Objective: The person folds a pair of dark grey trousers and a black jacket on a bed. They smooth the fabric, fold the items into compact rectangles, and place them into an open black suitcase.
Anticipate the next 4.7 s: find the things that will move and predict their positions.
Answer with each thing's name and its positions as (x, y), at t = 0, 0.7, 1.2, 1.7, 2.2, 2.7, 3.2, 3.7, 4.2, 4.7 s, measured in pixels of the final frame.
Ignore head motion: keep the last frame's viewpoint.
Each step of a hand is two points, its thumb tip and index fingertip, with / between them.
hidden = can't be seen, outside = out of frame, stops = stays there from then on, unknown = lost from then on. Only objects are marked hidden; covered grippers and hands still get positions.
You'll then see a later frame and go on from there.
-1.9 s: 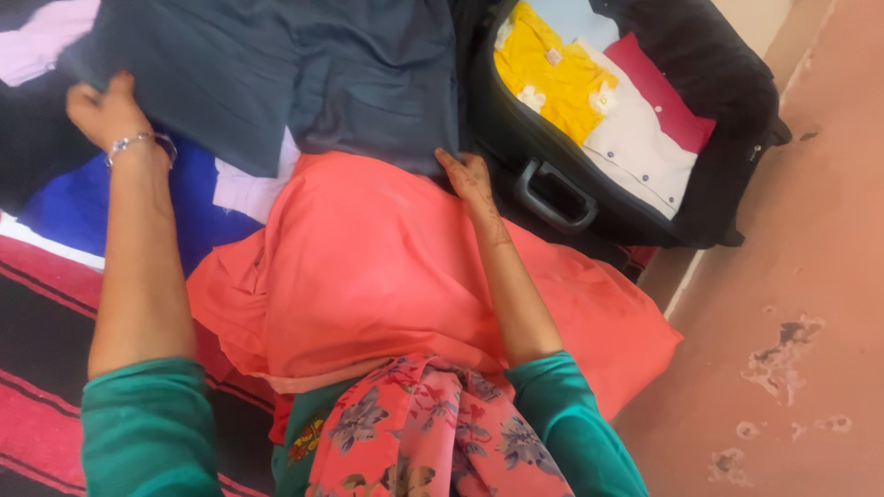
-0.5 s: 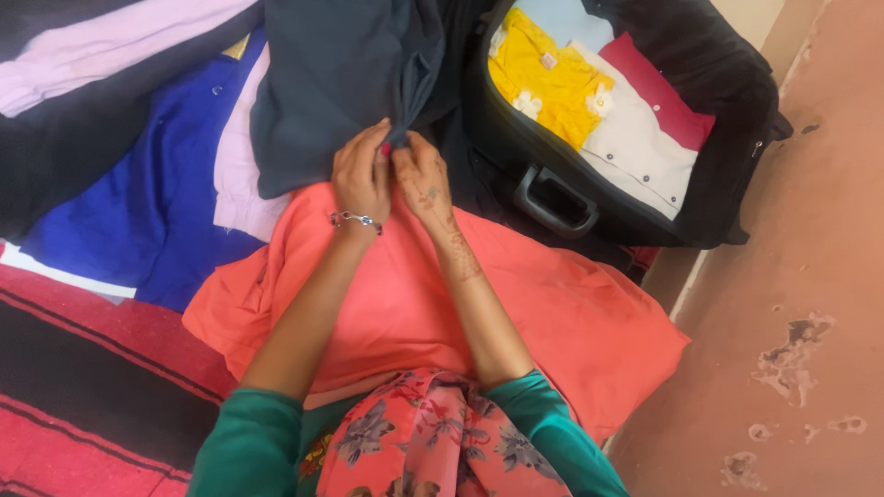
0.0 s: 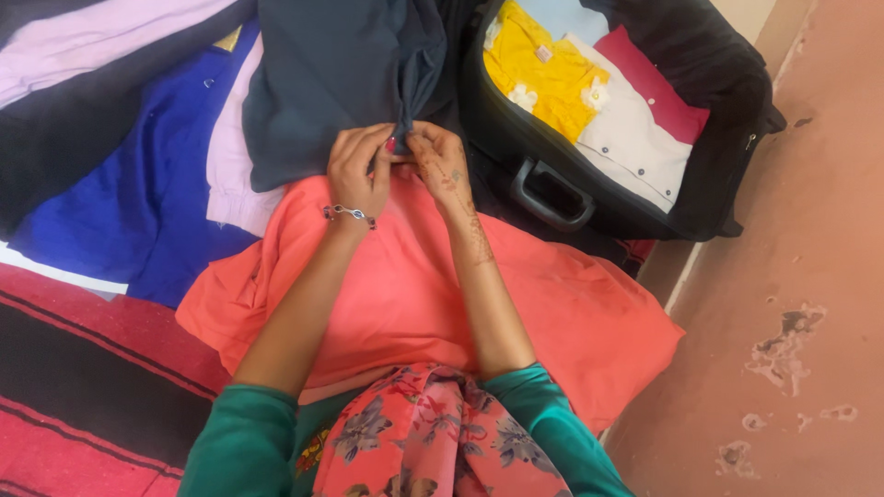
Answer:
dark grey trousers: (338, 80) (337, 72) (292, 147) (288, 137) (291, 162) (288, 158) (246, 107) (238, 37) (257, 93) (238, 81)
left hand: (387, 142)/(392, 126) (367, 138)/(380, 117) (295, 300)/(306, 287) (299, 282)/(308, 271) (304, 288)/(312, 277) (300, 293)/(306, 282) (51, 101)/(20, 62) (75, 119)/(84, 120) (169, 201)/(178, 202) (292, 68)/(264, 32)
right hand: (411, 133)/(397, 130) (429, 116)/(402, 129) (378, 100)/(386, 107) (396, 94)/(416, 116) (377, 114)/(395, 118) (392, 110)/(406, 120) (426, 19)/(439, 38) (405, 83)/(426, 97) (398, 129)/(416, 130) (392, 119)/(411, 129)

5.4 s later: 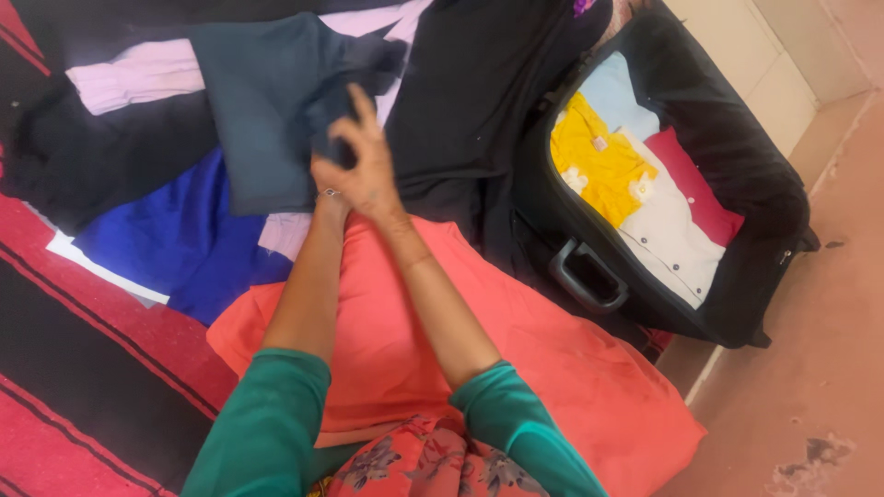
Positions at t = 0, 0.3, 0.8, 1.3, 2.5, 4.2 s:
dark grey trousers: (283, 110) (278, 112) (280, 111) (284, 109) (284, 107) (644, 142)
left hand: (320, 129)/(334, 104) (291, 156)/(301, 144) (203, 117)/(241, 112) (245, 115)/(209, 88) (265, 157)/(303, 139) (649, 111)/(654, 100)
right hand: (322, 165)/(334, 136) (295, 197)/(297, 141) (323, 179)/(302, 117) (314, 152)/(334, 116) (251, 256)/(245, 173) (617, 154)/(611, 157)

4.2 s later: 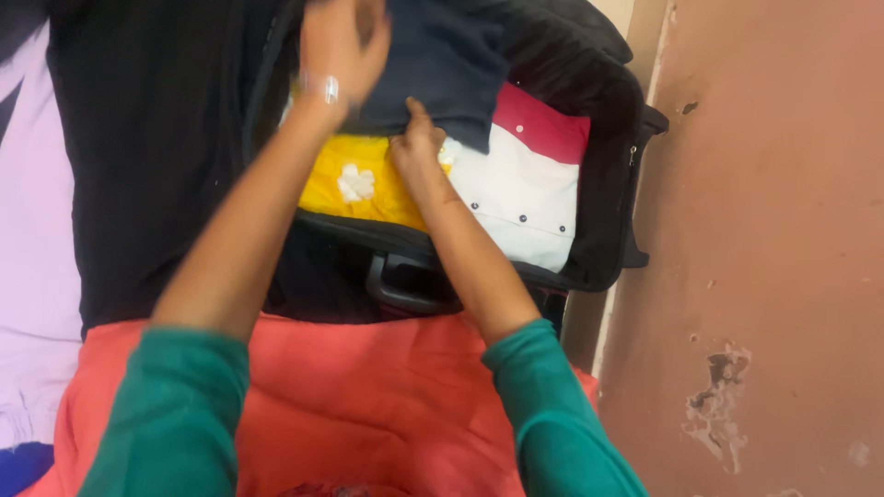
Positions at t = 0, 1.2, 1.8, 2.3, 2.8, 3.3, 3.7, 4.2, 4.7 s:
dark grey trousers: (421, 72) (438, 83) (400, 161) (395, 164) (393, 170) (387, 163) stops
right hand: (414, 93)/(417, 94) (497, 102)/(486, 93) (451, 201)/(453, 203) (446, 225)/(461, 226) (424, 244)/(433, 228) (419, 243)/(412, 227) (408, 230)/(411, 228) (408, 237)/(393, 220) (392, 234)/(396, 218)

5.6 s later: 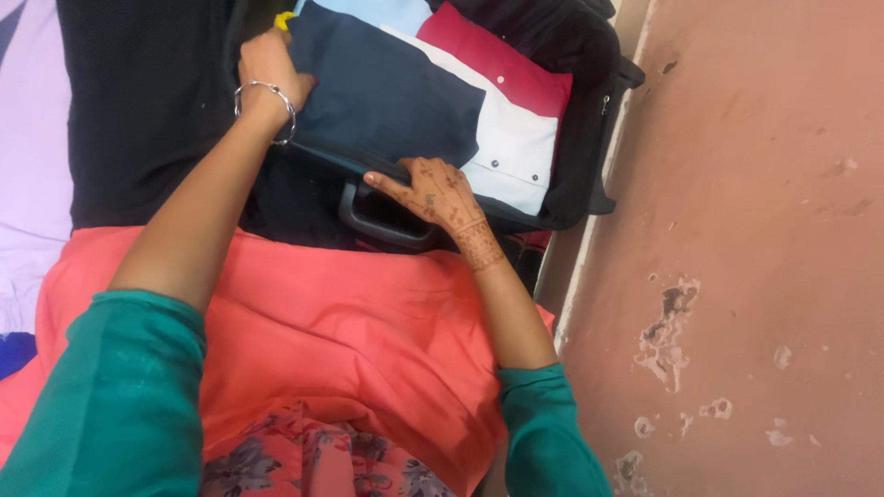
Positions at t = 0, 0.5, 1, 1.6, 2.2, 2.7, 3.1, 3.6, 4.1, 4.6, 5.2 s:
black track pants with logo: (145, 83) (145, 83) (145, 83) (145, 83) (145, 83) (145, 83) (145, 83) (187, 106) (192, 107) (190, 113) (145, 112)
left hand: (316, 80)/(285, 37) (303, 71)/(277, 41) (310, 49)/(302, 26) (354, 71)/(329, 16) (375, 109)/(356, 57) (356, 82)/(351, 62) (158, 165)/(162, 152) (141, 214)/(126, 230) (100, 202)/(87, 200) (120, 216)/(113, 225) (93, 239)/(83, 222)
right hand: (369, 180)/(403, 174) (371, 176)/(399, 167) (377, 172)/(390, 173) (379, 155)/(397, 153) (397, 156)/(441, 83) (405, 178)/(433, 102) (446, 129)/(456, 110) (317, 210)/(308, 203) (237, 295)/(224, 282) (256, 273)/(272, 235) (257, 260)/(273, 224)

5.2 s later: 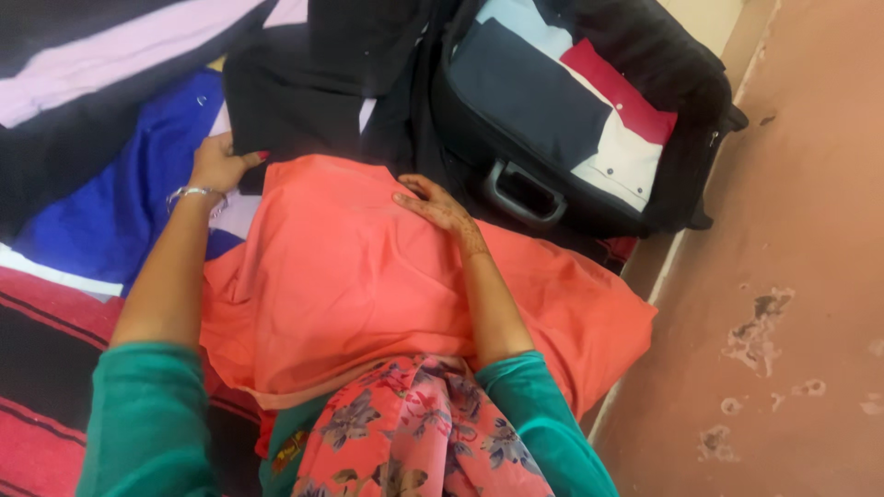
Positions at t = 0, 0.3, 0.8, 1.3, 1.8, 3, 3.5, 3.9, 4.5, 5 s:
black track pants with logo: (331, 69) (294, 75) (317, 99) (327, 109) (308, 89) (325, 48) (311, 46) (313, 70) (317, 92) (300, 121)
left hand: (262, 155)/(254, 141) (149, 86)/(134, 82) (165, 135)/(161, 123) (211, 244)/(204, 215) (157, 226)/(168, 196) outside unknown
right hand: (395, 198)/(401, 179) (396, 195)/(399, 181) (356, 190)/(362, 169) (337, 266)/(283, 238) (311, 291)/(279, 278) (338, 286)/(315, 271) (327, 283)/(308, 271) (322, 290)/(304, 277) (325, 358)/(296, 348) (270, 436)/(237, 415)

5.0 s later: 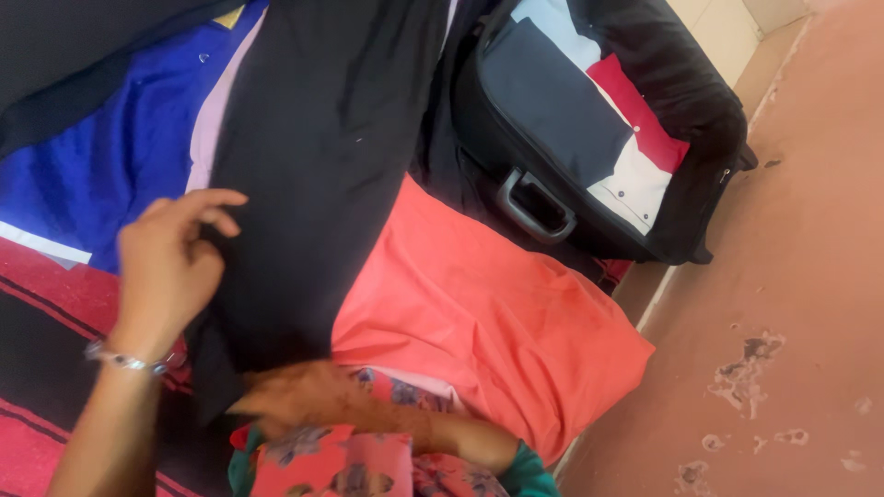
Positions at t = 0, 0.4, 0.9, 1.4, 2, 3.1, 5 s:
black track pants with logo: (338, 110) (335, 104) (322, 51) (331, 59) (327, 66) (330, 65) (355, 51)
left hand: (194, 246)/(234, 203) (277, 147)/(291, 124) (434, 76)/(424, 32) (435, 91)/(435, 39) (434, 82)/(430, 68) (423, 99)/(409, 99) unknown
right hand: (251, 434)/(221, 407) (299, 319)/(285, 298) outside (448, 10)/outside (456, 9)/(462, 3) outside outside

